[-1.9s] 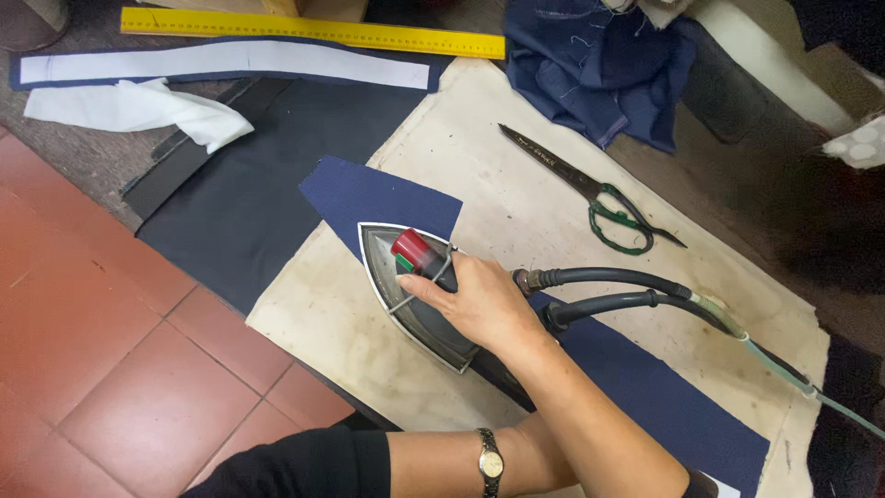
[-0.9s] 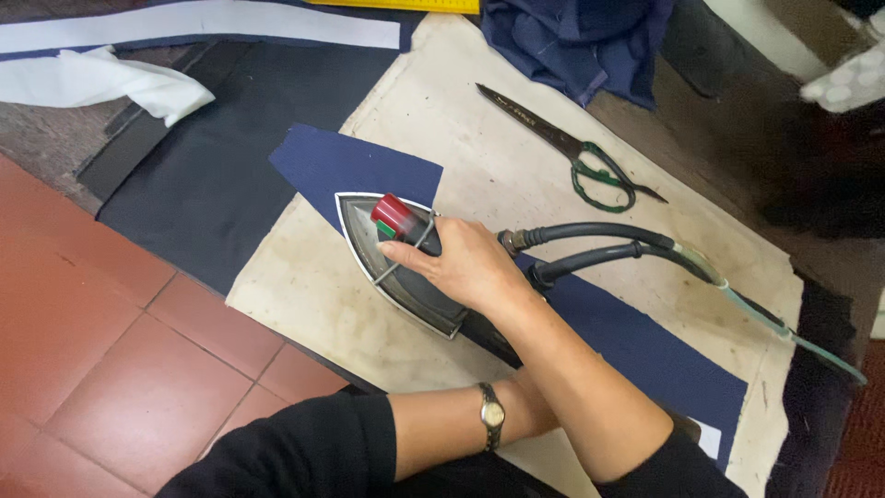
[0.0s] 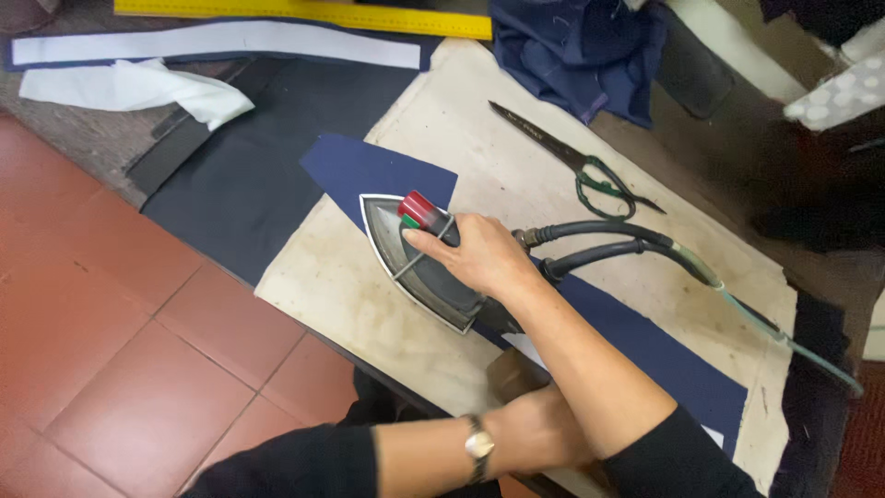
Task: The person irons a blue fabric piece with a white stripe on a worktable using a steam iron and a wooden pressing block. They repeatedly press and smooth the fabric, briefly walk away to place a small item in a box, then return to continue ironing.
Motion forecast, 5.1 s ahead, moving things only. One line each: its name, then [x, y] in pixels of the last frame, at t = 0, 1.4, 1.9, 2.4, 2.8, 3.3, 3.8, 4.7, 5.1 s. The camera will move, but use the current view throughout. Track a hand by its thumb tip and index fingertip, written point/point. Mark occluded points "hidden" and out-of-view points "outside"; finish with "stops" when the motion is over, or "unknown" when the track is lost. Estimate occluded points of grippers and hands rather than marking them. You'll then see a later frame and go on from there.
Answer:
wooden pressing block: [523, 385] [265, 184] stops
left hand: [592, 441]/[581, 458] [295, 204]/[238, 187] [290, 202]/[234, 188] [291, 202]/[235, 188] [290, 202]/[235, 187] [291, 201]/[235, 187] [291, 201]/[235, 186] [293, 204]/[235, 185] [285, 211]/[242, 182]

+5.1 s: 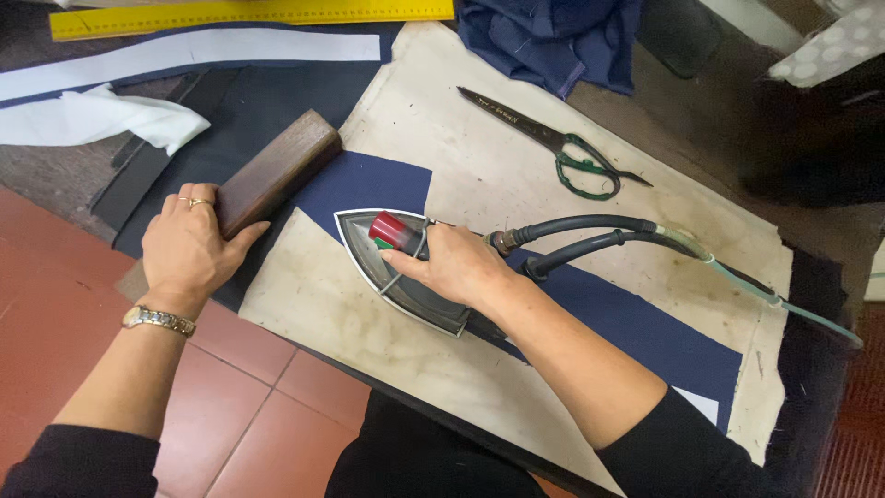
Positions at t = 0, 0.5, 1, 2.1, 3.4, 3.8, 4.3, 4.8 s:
steam iron: [415, 268] [462, 311] [599, 402] [745, 211] [741, 205] stops
wooden pressing block: [235, 203] [244, 193] [414, 249] [426, 284] [423, 270] [410, 297] [435, 274] [434, 281]
left hand: [262, 225]/[215, 201] [266, 226]/[235, 176] [413, 275]/[426, 234] [436, 310]/[442, 268] [442, 297]/[446, 252] [409, 306]/[430, 284] [440, 298]/[459, 259] [445, 310]/[450, 261]
right hand: [384, 254]/[434, 266] [441, 310]/[480, 316] [604, 397]/[611, 404] [756, 156]/[756, 195] [655, 460]/[662, 446] stops

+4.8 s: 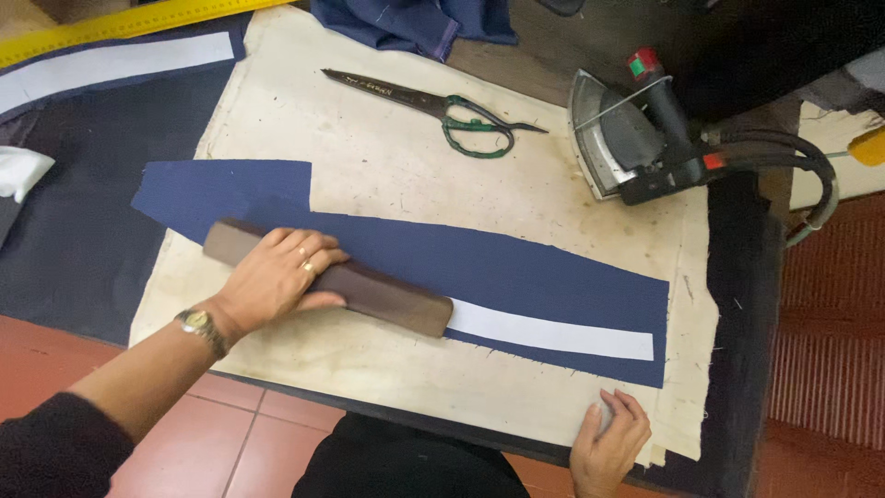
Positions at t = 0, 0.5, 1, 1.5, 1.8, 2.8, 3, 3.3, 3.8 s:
wooden pressing block: [328, 278] [343, 295] [364, 288] [350, 281] [281, 248] [307, 266] [361, 296] [296, 255] [231, 252]
left hand: [345, 306]/[342, 255] [342, 315]/[361, 273] [361, 306]/[379, 265] [348, 287]/[361, 260] [285, 267]/[300, 230] [317, 294]/[329, 248] [365, 317]/[377, 271] [300, 284]/[314, 238] [232, 280]/[247, 227]

